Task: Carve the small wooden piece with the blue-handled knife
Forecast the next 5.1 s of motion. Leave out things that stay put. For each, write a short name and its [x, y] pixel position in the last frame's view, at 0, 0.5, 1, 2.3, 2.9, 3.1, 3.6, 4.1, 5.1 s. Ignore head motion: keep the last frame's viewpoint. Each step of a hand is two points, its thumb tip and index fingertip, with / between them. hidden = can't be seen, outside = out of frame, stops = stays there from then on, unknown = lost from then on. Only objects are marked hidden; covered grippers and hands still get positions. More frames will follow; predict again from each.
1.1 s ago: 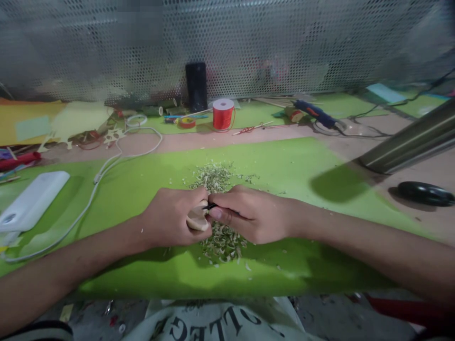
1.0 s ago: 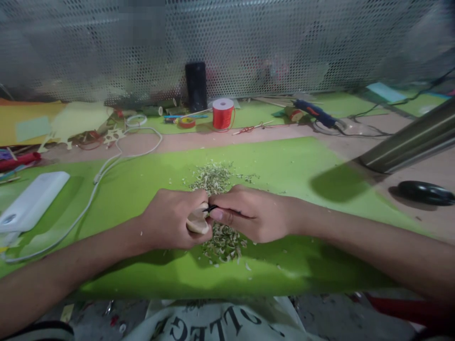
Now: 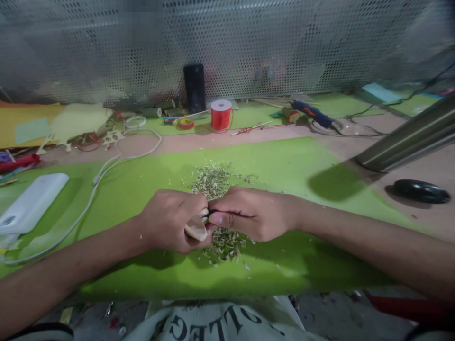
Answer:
small hollow wooden piece: [197, 227] [197, 229] [196, 238] [194, 215] [185, 212] [182, 214] [187, 192] [193, 201] [193, 212]
blue-handled knife: [213, 212] [212, 214] [210, 224] [218, 203] [219, 200] [220, 199] [230, 185] [223, 196] [217, 213]
left hand: [206, 223]/[197, 221] [206, 222]/[196, 222] [208, 228]/[195, 227] [214, 217]/[198, 208] [199, 213]/[198, 217] [180, 190]/[197, 217] [175, 195]/[201, 194] [221, 221]/[202, 199] [227, 237]/[202, 205]
right hand: [210, 222]/[226, 232] [209, 223]/[224, 236] [209, 234]/[228, 244] [213, 211]/[228, 216] [215, 207]/[228, 214] [214, 206]/[228, 213] [220, 199]/[213, 189] [217, 208]/[216, 208] [223, 223]/[223, 224]

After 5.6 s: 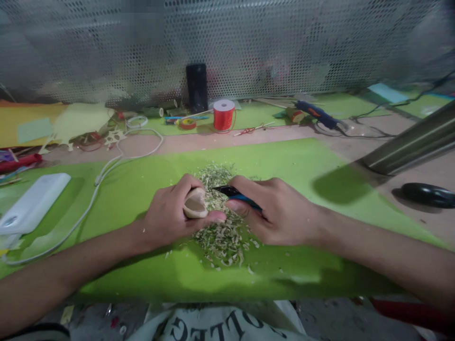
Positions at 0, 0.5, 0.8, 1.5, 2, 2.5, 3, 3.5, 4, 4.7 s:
small hollow wooden piece: [196, 204] [195, 209] [196, 212] [199, 221] [199, 223] [197, 221] [196, 216] [197, 219] [199, 224] [197, 233]
blue-handled knife: [233, 194] [226, 206] [224, 209] [219, 219] [224, 221] [225, 220] [225, 212] [222, 215] [220, 220] [225, 226]
left hand: [226, 215]/[201, 198] [226, 222]/[202, 200] [227, 223]/[203, 203] [231, 239]/[208, 212] [231, 249]/[208, 214] [230, 248]/[205, 211] [229, 236]/[205, 206] [228, 235]/[206, 208] [232, 239]/[209, 212] [230, 264]/[207, 224]
right hand: [229, 206]/[235, 208] [227, 216]/[231, 217] [227, 219]/[229, 218] [230, 231]/[223, 231] [221, 233]/[232, 235] [222, 229]/[225, 228] [223, 222]/[229, 221] [224, 224]/[224, 224] [224, 229]/[219, 229] [221, 241]/[233, 240]

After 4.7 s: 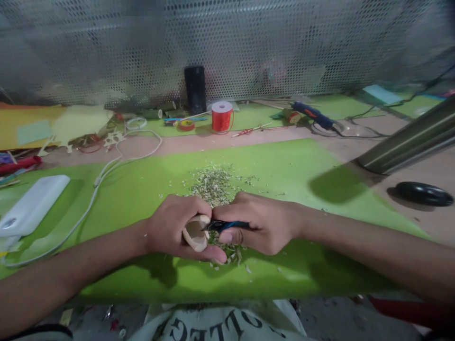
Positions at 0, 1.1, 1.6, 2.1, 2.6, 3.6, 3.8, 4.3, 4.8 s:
small hollow wooden piece: [196, 232] [203, 218] [204, 217] [201, 215] [196, 215] [196, 221] [198, 223] [199, 227] [199, 219]
blue-handled knife: [223, 225] [230, 215] [231, 212] [232, 208] [226, 220] [223, 224] [221, 223] [219, 222] [220, 217]
left hand: [228, 263]/[206, 223] [228, 255]/[208, 204] [228, 251]/[208, 205] [226, 247]/[207, 202] [226, 231]/[202, 206] [226, 231]/[203, 212] [226, 233]/[204, 215] [224, 229]/[204, 219] [225, 225]/[203, 209]
right hand: [219, 240]/[232, 240] [218, 220]/[217, 217] [217, 218]/[215, 212] [222, 210]/[222, 210] [228, 223]/[226, 218] [226, 227]/[225, 220] [226, 226]/[222, 220] [227, 226]/[219, 216] [225, 220]/[221, 213]

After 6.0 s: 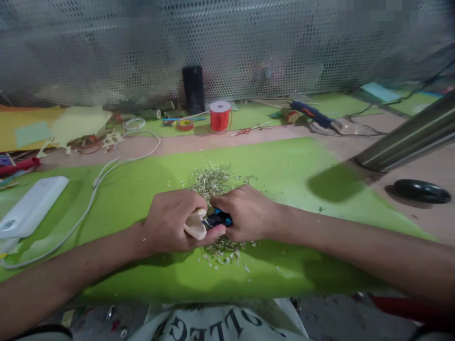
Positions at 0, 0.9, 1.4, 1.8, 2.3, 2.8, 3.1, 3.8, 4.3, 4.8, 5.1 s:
small hollow wooden piece: [196, 224] [196, 217] [195, 220] [194, 214] [196, 220] [194, 217] [196, 214] [196, 214] [197, 199] [207, 195] [210, 208]
blue-handled knife: [218, 219] [219, 213] [220, 219] [220, 212] [217, 216] [217, 214] [219, 211] [220, 212] [234, 193] [236, 198] [231, 201]
left hand: [223, 229]/[203, 216] [221, 219]/[201, 208] [222, 231]/[203, 213] [222, 223]/[198, 205] [217, 220]/[202, 212] [218, 221]/[202, 211] [221, 218]/[200, 205] [220, 220]/[200, 206] [199, 210]/[200, 186] [211, 212]/[205, 180] [201, 197]/[205, 192]
right hand: [224, 224]/[219, 217] [220, 220]/[219, 213] [215, 224]/[216, 214] [219, 217]/[221, 211] [222, 220]/[219, 214] [220, 220]/[218, 214] [223, 217]/[221, 209] [219, 217]/[220, 209] [225, 198]/[223, 195] [215, 205]/[213, 191] [213, 207]/[212, 195]

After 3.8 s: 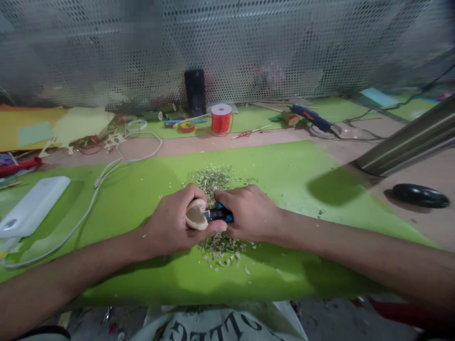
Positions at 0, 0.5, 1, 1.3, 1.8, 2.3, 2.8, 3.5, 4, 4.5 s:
small hollow wooden piece: [197, 215] [198, 200] [208, 197] [211, 210] stops
blue-handled knife: [220, 214] [235, 195] [236, 200] [232, 203] [227, 216] stops
left hand: [220, 222]/[201, 208] [200, 211]/[201, 188] [212, 214]/[206, 181] [202, 199]/[206, 194] [197, 202]/[198, 205] [193, 203]/[195, 206] [193, 202]/[195, 206] [196, 204]/[197, 201] [193, 204]/[199, 207] [194, 203]/[197, 207]
right hand: [220, 218]/[220, 210] [226, 199]/[224, 197] [216, 207]/[214, 193] [214, 208]/[213, 197] [216, 218]/[208, 203] [213, 220]/[206, 205] [217, 219]/[209, 204] stops

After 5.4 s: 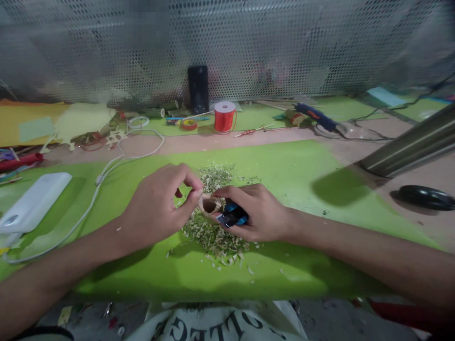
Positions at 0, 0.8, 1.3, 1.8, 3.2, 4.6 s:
small hollow wooden piece: [210, 206] [213, 203] [206, 200] [208, 201] [209, 198] [207, 192]
blue-handled knife: [233, 215] [238, 213] [255, 189] [245, 188] [231, 184] [248, 183]
left hand: [196, 191]/[195, 193] [218, 219]/[215, 195] [215, 214]/[212, 194] [212, 212]/[209, 194] [214, 208]/[209, 190] [214, 205]/[209, 187]
right hand: [221, 220]/[214, 200] [223, 218]/[217, 197] [231, 191]/[234, 190] [223, 190]/[227, 196] [221, 190]/[230, 193] [225, 184]/[235, 194]

